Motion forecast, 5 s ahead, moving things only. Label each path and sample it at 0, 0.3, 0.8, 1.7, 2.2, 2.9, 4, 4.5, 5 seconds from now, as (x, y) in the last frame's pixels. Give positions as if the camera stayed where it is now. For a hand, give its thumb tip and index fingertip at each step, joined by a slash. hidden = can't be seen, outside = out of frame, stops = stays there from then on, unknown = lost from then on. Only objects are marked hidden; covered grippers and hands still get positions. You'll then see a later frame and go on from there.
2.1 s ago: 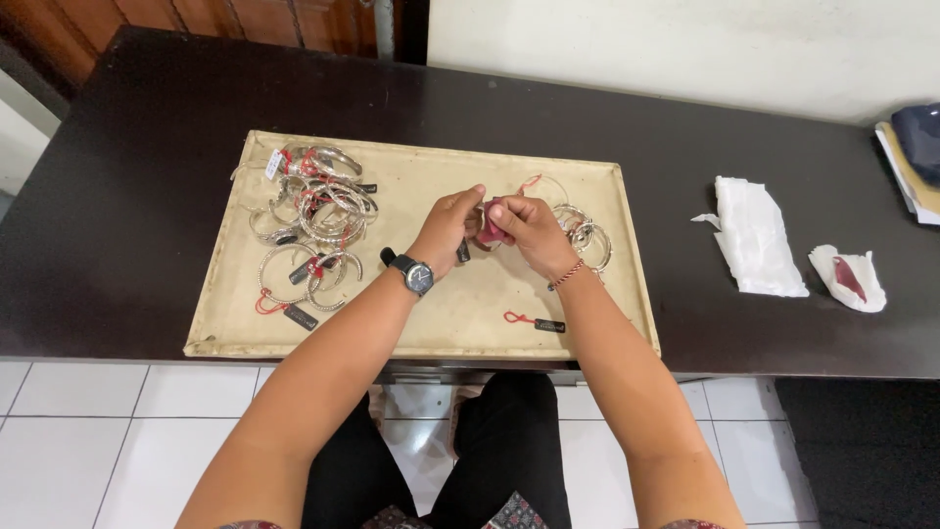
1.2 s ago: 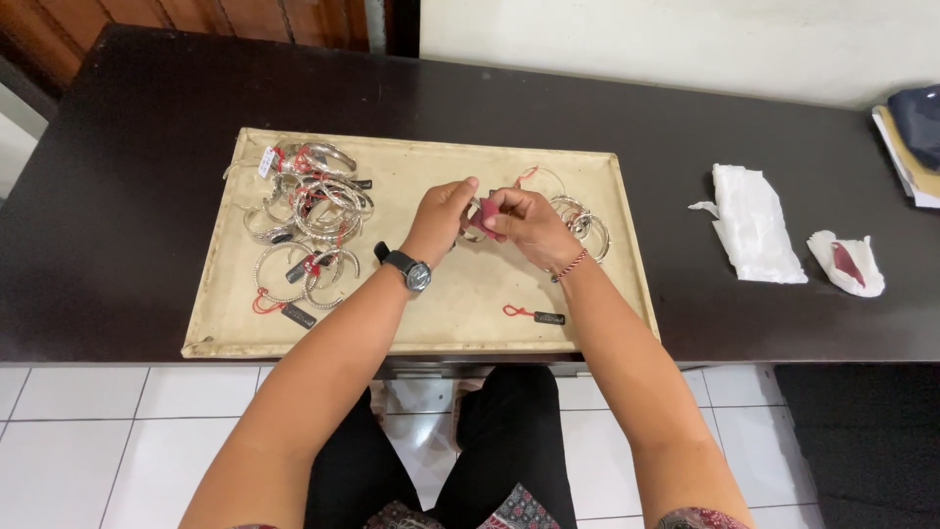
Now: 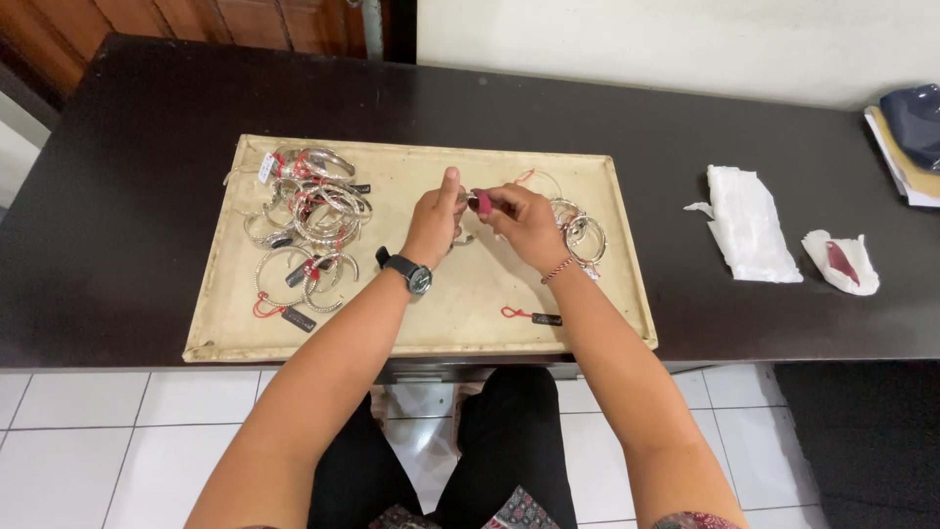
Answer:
small maroon polishing cloth: (483, 204) (486, 215) (491, 211) (492, 213) (488, 229) (485, 218) (482, 221) (479, 206) (480, 206)
left hand: (452, 168)/(458, 213) (459, 172)/(454, 215) (458, 171)/(477, 213) (479, 188)/(480, 221) (481, 192)/(478, 228) (447, 177)/(459, 214) (471, 193)/(468, 224) (445, 173)/(451, 218) (448, 170)/(458, 216)
right hand: (481, 217)/(481, 202) (482, 215)/(487, 218) (490, 198)/(489, 213) (486, 204)/(492, 221) (479, 219)/(487, 238) (481, 216)/(487, 231) (476, 222)/(487, 230) (478, 215)/(478, 214) (478, 214)/(479, 211)

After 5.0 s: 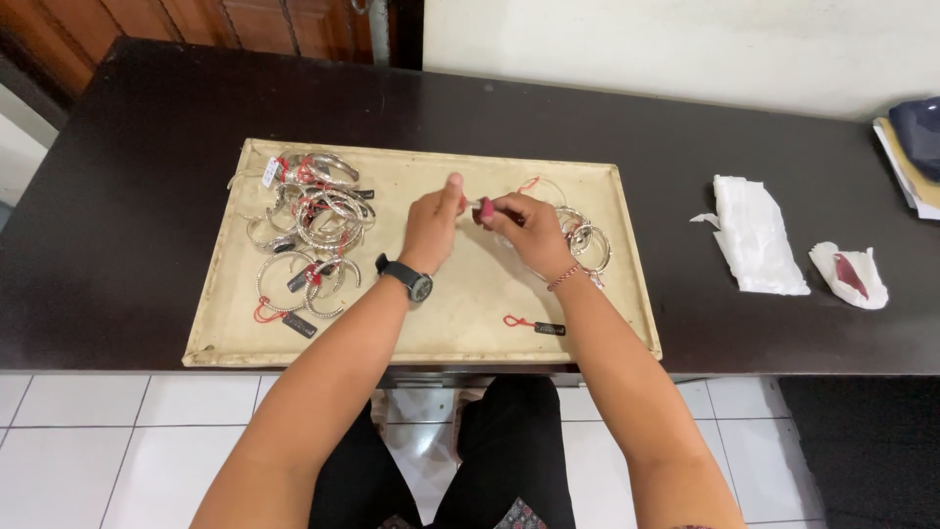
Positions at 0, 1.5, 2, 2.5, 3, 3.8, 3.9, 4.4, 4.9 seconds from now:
silver cuff bracelet with tag: (470, 207) (480, 220) (480, 219) (480, 221) (482, 221) (481, 219) (486, 221) (475, 216) (465, 200)
small maroon polishing cloth: (485, 212) (490, 230) (489, 227) (486, 230) (489, 239) (488, 232) (500, 240) (484, 215) (481, 207)
left hand: (453, 175)/(462, 221) (487, 197)/(477, 235) (485, 200)/(478, 231) (480, 202)/(478, 229) (482, 198)/(469, 239) (482, 197)/(475, 233) (489, 203)/(485, 237) (476, 195)/(477, 224) (455, 174)/(447, 204)
right hand: (483, 220)/(484, 216) (479, 223)/(489, 244) (481, 220)/(492, 239) (478, 224)/(489, 241) (481, 228)/(488, 242) (481, 224)/(484, 228) (487, 218)/(491, 229) (476, 219)/(477, 216) (484, 211)/(485, 210)

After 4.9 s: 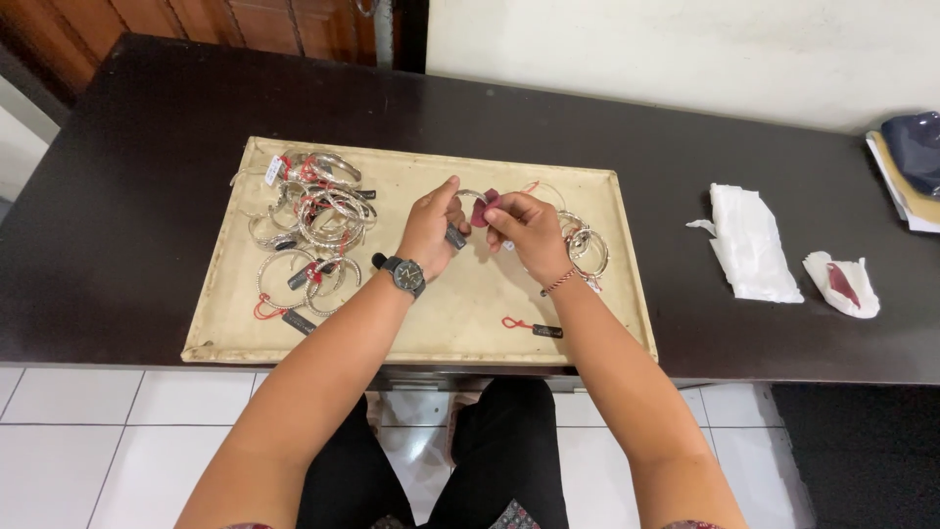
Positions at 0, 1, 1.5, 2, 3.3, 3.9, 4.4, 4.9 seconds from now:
silver cuff bracelet with tag: (468, 203) (477, 211) (482, 221) (479, 221) (472, 208) (474, 206) (472, 199) (479, 202)
small maroon polishing cloth: (483, 210) (498, 228) (498, 237) (491, 237) (489, 223) (488, 221) (487, 214) (503, 207)
left hand: (460, 177)/(450, 206) (474, 182)/(456, 214) (485, 205)/(486, 229) (481, 197)/(479, 227) (465, 178)/(463, 210) (461, 176)/(454, 205) (454, 167)/(447, 208) (464, 176)/(468, 218)
right hand: (487, 214)/(487, 213) (493, 204)/(499, 220) (485, 213)/(494, 229) (483, 221)/(481, 232) (488, 214)/(486, 222) (489, 217)/(491, 223) (499, 214)/(496, 212) (503, 199)/(499, 206)

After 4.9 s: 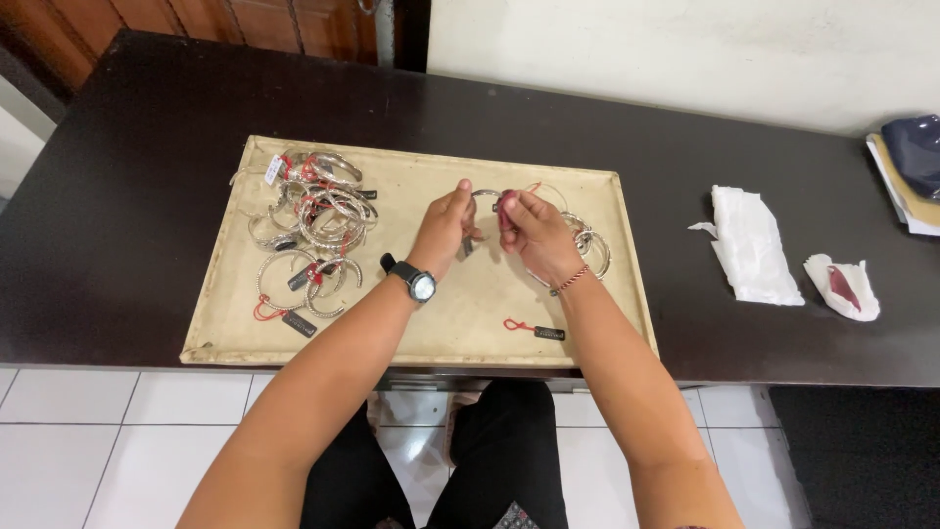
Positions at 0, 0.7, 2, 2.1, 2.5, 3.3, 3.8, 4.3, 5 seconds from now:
silver cuff bracelet with tag: (482, 203) (485, 214) (487, 184) (487, 189) (477, 230) (486, 222) (487, 228) (481, 216) (483, 213)
small maroon polishing cloth: (505, 209) (505, 213) (502, 207) (501, 217) (495, 234) (517, 211) (520, 209) (498, 213) (502, 230)
left hand: (466, 177)/(470, 219) (478, 192)/(478, 224) (477, 192)/(489, 179) (458, 193)/(462, 183) (479, 189)/(474, 220) (471, 192)/(477, 198) (477, 199)/(484, 216) (469, 187)/(467, 218) (469, 179)/(481, 201)
right hand: (505, 200)/(501, 207) (500, 205)/(504, 211) (496, 210)/(493, 210) (496, 215)/(494, 217) (492, 220)/(489, 229) (530, 194)/(502, 180) (497, 217)/(510, 206) (511, 218)/(496, 205) (504, 212)/(502, 237)

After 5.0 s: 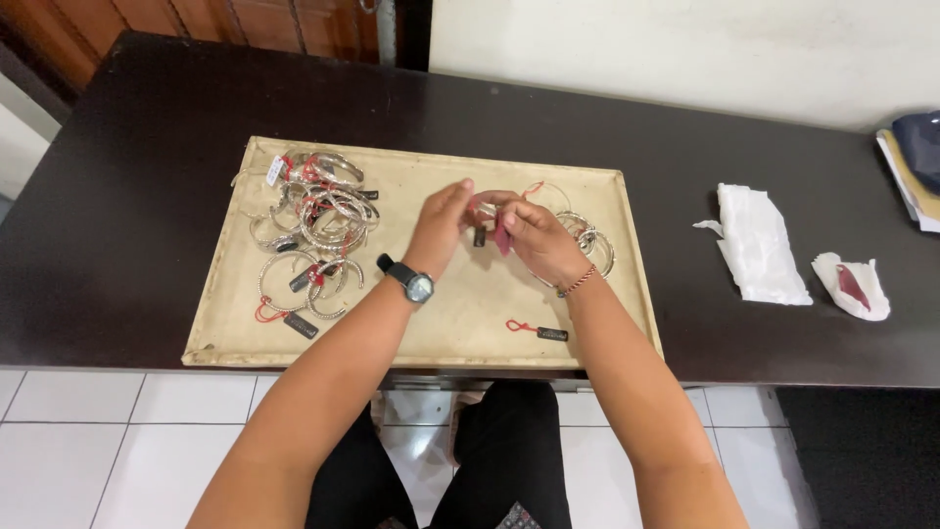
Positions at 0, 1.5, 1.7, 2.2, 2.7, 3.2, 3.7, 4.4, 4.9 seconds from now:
left hand: (469, 180)/(481, 202) (483, 203)/(485, 227) (464, 181)/(468, 212) (448, 171)/(465, 216) (452, 176)/(465, 217) (459, 180)/(468, 223) (457, 184)/(465, 209) (485, 204)/(483, 223) (487, 206)/(495, 216)
right hand: (505, 214)/(503, 239) (483, 226)/(493, 245) stops

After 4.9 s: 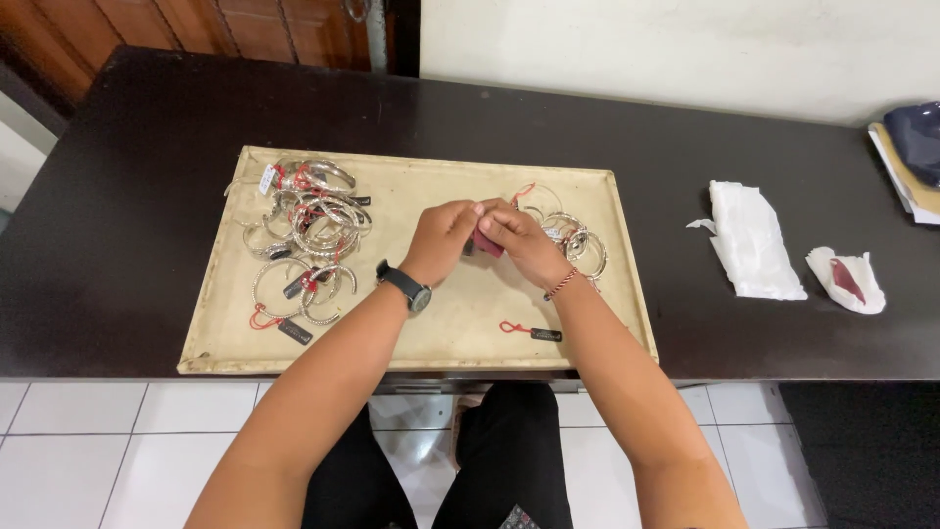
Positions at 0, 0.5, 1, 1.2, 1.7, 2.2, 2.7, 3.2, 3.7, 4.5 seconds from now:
silver cuff bracelet with tag: (473, 229) (471, 232) (472, 235) (466, 210) (461, 220) (453, 211) (460, 217) (462, 217) (466, 218) (470, 216)
small maroon polishing cloth: (488, 240) (475, 229) (486, 228) (481, 226) (484, 234) (477, 224) (478, 233) (476, 238) (479, 223) (489, 233)
left hand: (477, 209)/(486, 219) (466, 203)/(475, 227) (472, 205)/(477, 229) (450, 180)/(455, 214) (434, 177)/(455, 222) (438, 179)/(447, 213) (452, 183)/(455, 220) (455, 190)/(462, 216) (456, 191)/(462, 219) (452, 179)/(456, 211)
right hand: (476, 223)/(489, 246) (470, 222)/(477, 232) (472, 230)/(477, 232) (479, 218)/(484, 229) (481, 221)/(483, 245) (465, 210)/(474, 231) (470, 220)/(477, 238) (469, 221)/(473, 242) (471, 218)/(481, 225) (483, 219)/(491, 237)

